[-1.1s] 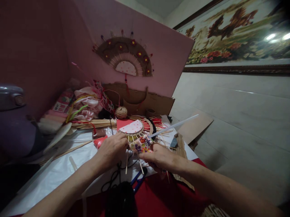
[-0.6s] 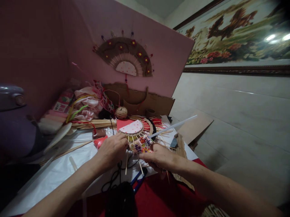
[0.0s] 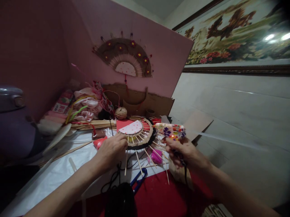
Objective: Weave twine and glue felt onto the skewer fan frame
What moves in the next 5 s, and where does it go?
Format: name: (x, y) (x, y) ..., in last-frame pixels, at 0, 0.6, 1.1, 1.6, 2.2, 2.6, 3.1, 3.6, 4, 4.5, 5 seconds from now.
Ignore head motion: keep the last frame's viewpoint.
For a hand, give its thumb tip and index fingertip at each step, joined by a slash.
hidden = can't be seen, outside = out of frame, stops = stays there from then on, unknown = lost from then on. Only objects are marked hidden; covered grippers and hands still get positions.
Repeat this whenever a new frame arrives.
skewer fan frame with twine and black trim: (135, 138) (136, 137) (135, 134) (134, 133) (134, 133) (134, 134) (135, 130) (138, 122) (135, 129) (134, 133) (134, 134)
floral hot glue gun: (171, 131) (183, 153) (186, 155) stops
left hand: (125, 144)/(125, 150) (125, 144)/(125, 150) (126, 145)/(126, 151) (127, 148)/(129, 152) (126, 147)/(131, 150) (123, 136)/(127, 136) (112, 131)/(113, 147) (136, 156)/(135, 174) (133, 142)/(135, 148) (135, 145)/(130, 155) (135, 144)/(134, 152)
right hand: (166, 139)/(167, 148) (189, 156)/(187, 155) (133, 151)/(132, 145) (134, 147)/(132, 142) (131, 148)/(129, 146) (131, 145)/(131, 147) (134, 139)/(133, 141) (142, 131)/(138, 131) (138, 142)/(136, 141) (135, 146)/(134, 145) (137, 152)/(134, 148)

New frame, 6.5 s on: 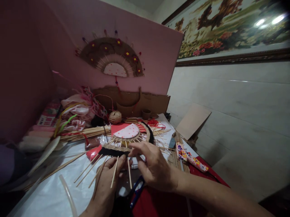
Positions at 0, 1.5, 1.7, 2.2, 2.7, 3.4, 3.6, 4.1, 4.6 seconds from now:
right hand: (140, 160)/(129, 146) (133, 153)/(130, 149) (130, 154)/(126, 150) (134, 153)/(129, 150) (135, 155)/(130, 155) (201, 133)/(202, 144) (149, 152)/(150, 153) (135, 159)/(128, 157) (186, 151)/(198, 154)

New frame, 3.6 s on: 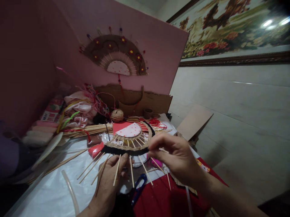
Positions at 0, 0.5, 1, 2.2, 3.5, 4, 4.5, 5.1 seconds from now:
left hand: (131, 153)/(129, 163) (131, 155)/(129, 166) (131, 153)/(131, 163) (131, 158)/(131, 159) (124, 160)/(130, 158) (124, 156)/(128, 150) (127, 166)/(127, 161) (131, 160)/(126, 150)
right hand: (152, 150)/(154, 152) (137, 157)/(130, 155) (192, 151)/(205, 154) (143, 155)/(132, 147) (146, 164)/(146, 155) (146, 164)/(144, 154) (152, 169)/(148, 163) (136, 162)/(129, 160)

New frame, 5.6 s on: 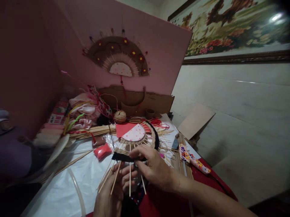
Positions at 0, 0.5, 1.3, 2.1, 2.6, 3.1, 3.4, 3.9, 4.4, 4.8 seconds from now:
left hand: (123, 167)/(123, 163) (124, 167)/(124, 159) (126, 170)/(122, 163) (128, 176)/(123, 166) (126, 176)/(121, 163) (128, 172)/(124, 162) (128, 176)/(123, 164) (126, 176)/(120, 165) (126, 175)/(123, 164) (130, 174)/(124, 162)
right hand: (140, 162)/(132, 158) (133, 163)/(125, 160) (145, 149)/(136, 149) (143, 160)/(134, 161) (144, 157)/(134, 158) (143, 160)/(134, 161) (144, 156)/(135, 156) (143, 161)/(134, 161) (138, 161)/(129, 161) (145, 156)/(136, 156)

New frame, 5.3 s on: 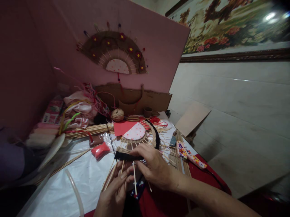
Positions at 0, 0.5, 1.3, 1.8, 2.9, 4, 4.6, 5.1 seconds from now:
left hand: (128, 171)/(124, 160) (125, 170)/(124, 162) (124, 169)/(122, 161) (124, 172)/(123, 161) (125, 174)/(121, 162) (129, 174)/(125, 160) (126, 167)/(125, 163) (123, 160)/(126, 158)
right hand: (138, 162)/(131, 158) (135, 166)/(129, 158) (132, 160)/(128, 156) (138, 157)/(131, 151) (135, 159)/(126, 154) (124, 166)/(121, 155) (129, 160)/(123, 154) (136, 158)/(128, 151)

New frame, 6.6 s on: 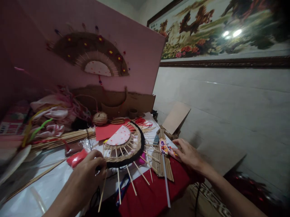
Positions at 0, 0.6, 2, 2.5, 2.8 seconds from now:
floral hot glue gun: (169, 149) (169, 147) (124, 161) stops
right hand: (174, 147)/(173, 144) (172, 151)/(169, 146) (122, 171)/(133, 175) stops

